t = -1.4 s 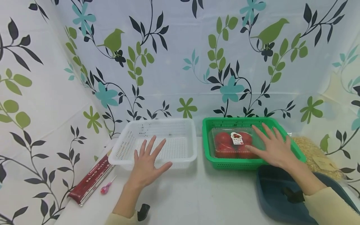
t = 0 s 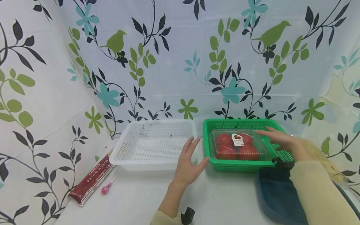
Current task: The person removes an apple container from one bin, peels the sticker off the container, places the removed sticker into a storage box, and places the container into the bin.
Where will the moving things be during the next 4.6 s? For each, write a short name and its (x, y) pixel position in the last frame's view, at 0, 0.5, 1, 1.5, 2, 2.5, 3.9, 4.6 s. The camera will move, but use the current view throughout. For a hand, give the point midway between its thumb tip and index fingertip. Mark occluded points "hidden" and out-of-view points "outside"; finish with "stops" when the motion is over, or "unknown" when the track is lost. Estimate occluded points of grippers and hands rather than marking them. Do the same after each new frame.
clear plastic container of red fruit: (237, 144) (237, 144) (237, 144) (237, 144) (238, 143) (239, 142) (239, 128) (230, 135)
white sticker with red fruit print: (238, 140) (238, 140) (238, 140) (238, 140) (237, 138) (237, 137) (237, 121) (229, 126)
left hand: (201, 147) (210, 151) (213, 154) (213, 156) (213, 157) (213, 157) (214, 157) (208, 156)
right hand: (258, 129) (255, 133) (255, 137) (254, 139) (257, 137) (256, 135) (257, 122) (252, 128)

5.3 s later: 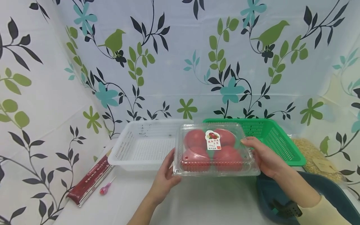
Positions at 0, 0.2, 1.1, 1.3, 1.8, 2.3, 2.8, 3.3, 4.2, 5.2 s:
clear plastic container of red fruit: (214, 149) (211, 155) (201, 183) (200, 189) (198, 197) (197, 195) stops
white sticker with red fruit print: (213, 140) (210, 146) (200, 174) (199, 180) (198, 189) (197, 187) stops
left hand: (177, 161) (171, 159) (162, 179) (161, 184) (162, 192) (163, 190) (164, 188) (164, 181) (173, 177) (172, 179)
right hand: (239, 140) (237, 145) (228, 165) (227, 171) (224, 182) (222, 182) (223, 181) (228, 174) (200, 167) (191, 174)

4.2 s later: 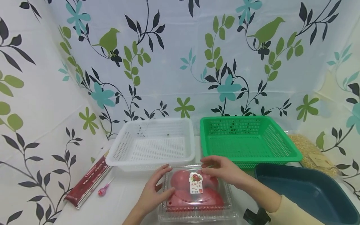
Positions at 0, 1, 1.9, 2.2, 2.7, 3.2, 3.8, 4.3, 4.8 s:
white sticker with red fruit print: (196, 183) (196, 183) (196, 185) (196, 185) (196, 184) (196, 184) (197, 182) (198, 182) (209, 173)
right hand: (199, 165) (189, 173) (191, 176) (191, 175) (192, 174) (193, 174) (195, 172) (197, 171) (207, 165)

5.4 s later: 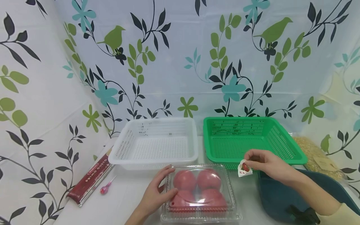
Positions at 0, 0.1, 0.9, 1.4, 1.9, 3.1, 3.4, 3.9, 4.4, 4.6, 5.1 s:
white sticker with red fruit print: (245, 169) (248, 170) (276, 182) (276, 192) stops
left hand: (173, 177) (173, 177) (174, 178) (173, 179) (173, 179) (172, 176) (169, 174) (165, 175) (166, 179) (166, 181) (165, 183)
right hand: (242, 163) (245, 164) (275, 176) (273, 186) (273, 184) (229, 164) (226, 167) (224, 175) (221, 180) stops

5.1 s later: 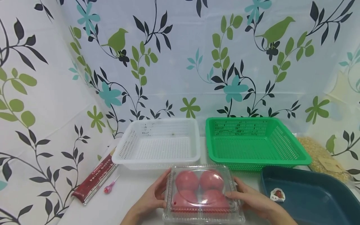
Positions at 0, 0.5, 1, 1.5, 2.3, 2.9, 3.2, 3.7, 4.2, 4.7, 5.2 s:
clear plastic container of red fruit: (201, 193) (204, 193) (204, 192) (201, 183) (201, 179) (196, 167) (195, 158) (186, 143) (179, 135) (173, 133) (165, 133)
left hand: (167, 182) (168, 182) (166, 179) (162, 172) (162, 170) (149, 165) (139, 165) (131, 167) (129, 164) (130, 162) (131, 160)
right hand: (224, 182) (227, 184) (231, 181) (232, 173) (231, 168) (228, 160) (223, 151) (210, 137) (199, 130) (190, 127) (182, 126)

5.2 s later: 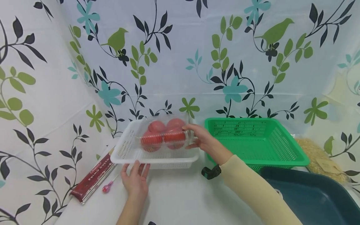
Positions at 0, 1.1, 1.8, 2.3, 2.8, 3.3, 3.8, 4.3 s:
clear plastic container of red fruit: (164, 133) (159, 138) (157, 138) (156, 139) stops
right hand: (181, 126) (172, 129) (169, 134) (171, 136) (172, 136) (172, 135) (175, 130) (185, 128)

